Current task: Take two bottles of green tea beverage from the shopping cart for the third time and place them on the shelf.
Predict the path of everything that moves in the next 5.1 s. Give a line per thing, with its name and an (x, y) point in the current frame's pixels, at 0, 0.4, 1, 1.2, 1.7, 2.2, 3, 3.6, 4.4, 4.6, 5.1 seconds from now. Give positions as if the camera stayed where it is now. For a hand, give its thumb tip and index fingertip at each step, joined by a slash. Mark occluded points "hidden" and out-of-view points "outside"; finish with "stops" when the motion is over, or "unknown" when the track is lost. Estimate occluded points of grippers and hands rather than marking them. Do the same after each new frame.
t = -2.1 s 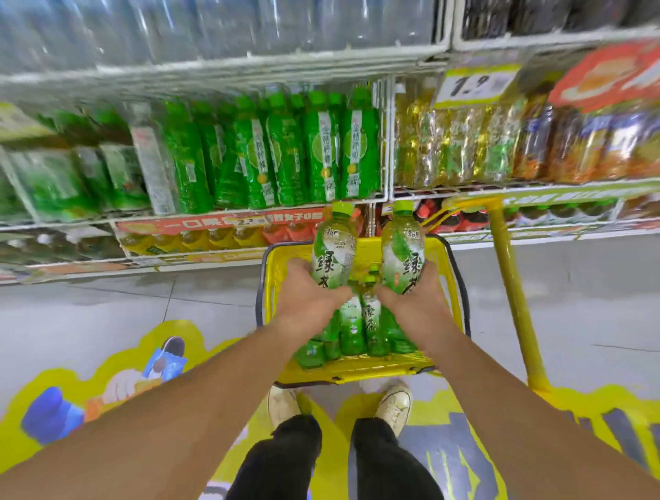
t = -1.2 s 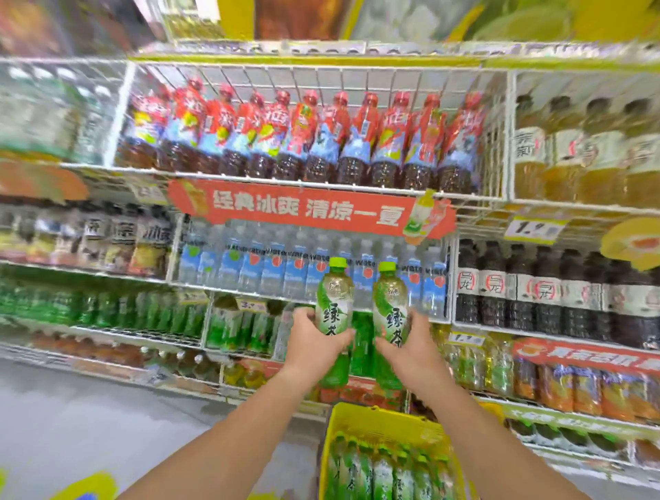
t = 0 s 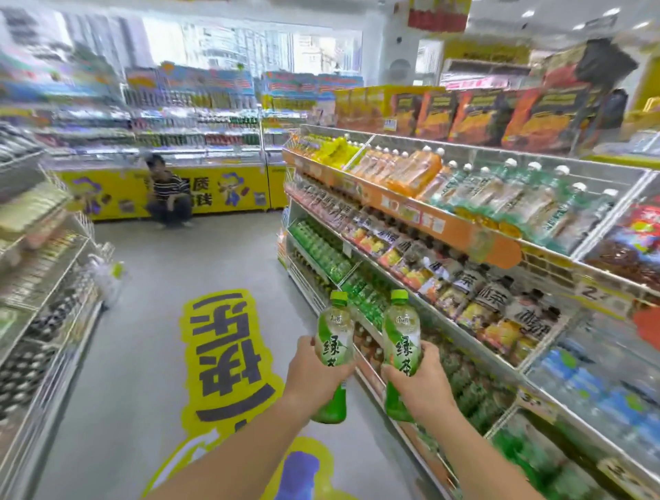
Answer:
green tea bottle: (333, 356) (300, 298) (327, 251) (334, 248) (344, 253) (369, 296) (423, 339) (422, 342) (417, 332) stops
green tea bottle: (401, 353) (350, 296) (359, 259) (363, 257) (364, 268) (383, 314) (437, 354) (435, 355) (430, 347) stops
left hand: (357, 366)/(327, 350) (315, 310)/(297, 302) (335, 263)/(322, 260) (345, 260)/(331, 258) (354, 267)/(346, 266) (374, 313)/(371, 306) (430, 350)/(428, 344) (428, 353)/(427, 340) (410, 349)/(421, 332) (403, 346)/(417, 327) (380, 330)/(399, 311)
right hand: (384, 366)/(411, 345) (337, 306)/(357, 292) (350, 267)/(363, 259) (353, 265)/(368, 258) (357, 275)/(372, 272) (375, 323)/(389, 321) (430, 356)/(448, 362) (429, 354)/(450, 361) (420, 359)/(442, 358) (413, 355)/(434, 354) (391, 335)/(415, 331)

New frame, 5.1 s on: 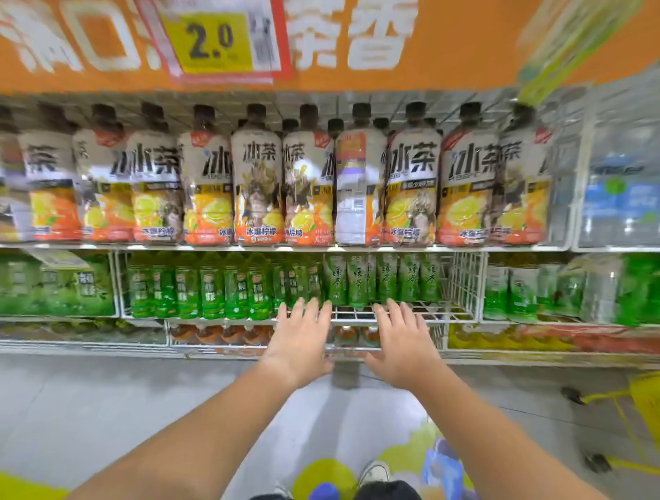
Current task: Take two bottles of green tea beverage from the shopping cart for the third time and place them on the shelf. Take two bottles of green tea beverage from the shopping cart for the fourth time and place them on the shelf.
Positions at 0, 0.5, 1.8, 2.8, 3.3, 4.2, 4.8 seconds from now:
left hand: (335, 359)/(325, 295) (328, 478)/(323, 354) outside outside outside outside outside
right hand: (363, 348)/(377, 300) (371, 472)/(405, 383) outside outside outside outside outside

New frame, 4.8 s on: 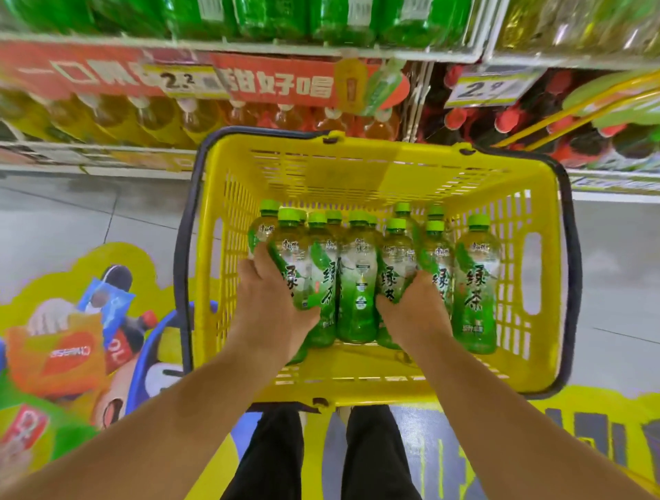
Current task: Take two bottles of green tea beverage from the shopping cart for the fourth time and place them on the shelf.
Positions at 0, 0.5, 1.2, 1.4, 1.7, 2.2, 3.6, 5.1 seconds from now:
green tea bottle: (292, 281) (289, 284) (291, 267) (262, 234) hidden hidden hidden hidden
green tea bottle: (396, 280) (397, 282) (423, 268) (461, 253) hidden hidden hidden hidden
left hand: (321, 310)/(264, 243) (309, 312)/(272, 286) (318, 312)/(269, 278) (307, 299)/(229, 261) unknown
right hand: (376, 297)/(402, 286) (380, 293)/(413, 283) (399, 293)/(434, 257) (421, 286)/(470, 244) unknown

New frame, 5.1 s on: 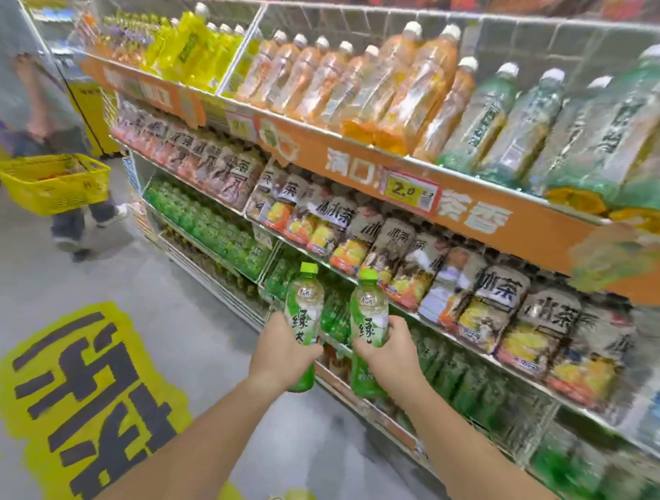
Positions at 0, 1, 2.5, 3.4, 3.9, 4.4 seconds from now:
green tea bottle: (303, 325) (411, 370) (447, 370) stops
green tea bottle: (368, 331) (442, 404) (465, 384) stops
left hand: (321, 346)/(298, 331) (415, 389)/(408, 374) (449, 383)/(442, 354) (438, 386)/(441, 362) (431, 402)/(431, 368) (442, 425)/(451, 374)
right hand: (354, 339)/(374, 323) (432, 404)/(446, 403) (458, 379)/(484, 380) (451, 395)/(477, 388) (444, 415)/(468, 402) (468, 446)/(505, 436)

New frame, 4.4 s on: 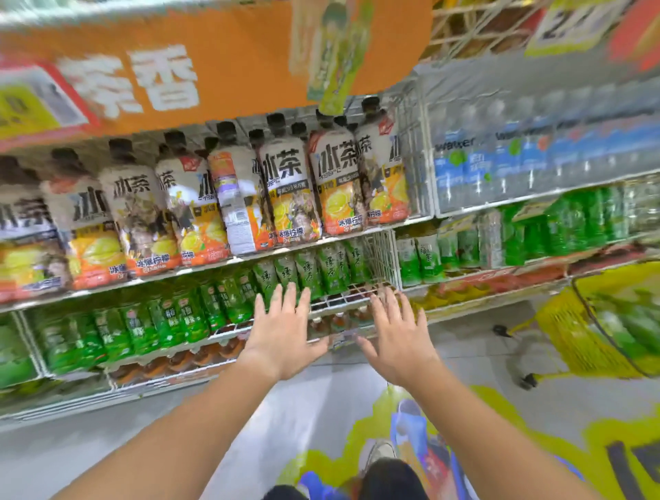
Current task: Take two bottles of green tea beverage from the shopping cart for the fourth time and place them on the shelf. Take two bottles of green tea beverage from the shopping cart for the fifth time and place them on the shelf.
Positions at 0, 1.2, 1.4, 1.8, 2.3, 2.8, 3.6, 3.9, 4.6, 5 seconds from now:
green tea bottle: hidden hidden hidden hidden hidden hidden (643, 318) (643, 318) (613, 334) (620, 332)
left hand: (330, 336)/(306, 284) outside outside outside outside outside outside/(651, 292) outside/(620, 313) (624, 348)/(597, 344) (627, 346)/(610, 343)
right hand: (359, 332)/(376, 291) outside outside outside outside outside outside outside outside outside

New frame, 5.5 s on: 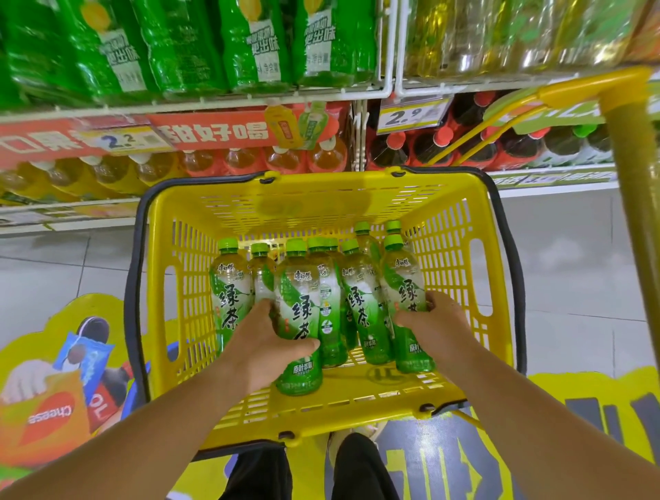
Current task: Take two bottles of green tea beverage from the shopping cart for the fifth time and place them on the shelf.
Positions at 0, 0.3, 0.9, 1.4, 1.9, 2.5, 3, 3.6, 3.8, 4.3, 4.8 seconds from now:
left hand: (321, 340)/(292, 320) (330, 342)/(303, 311) unknown
right hand: (396, 319)/(400, 306) (393, 329)/(408, 305) (572, 481)/outside unknown

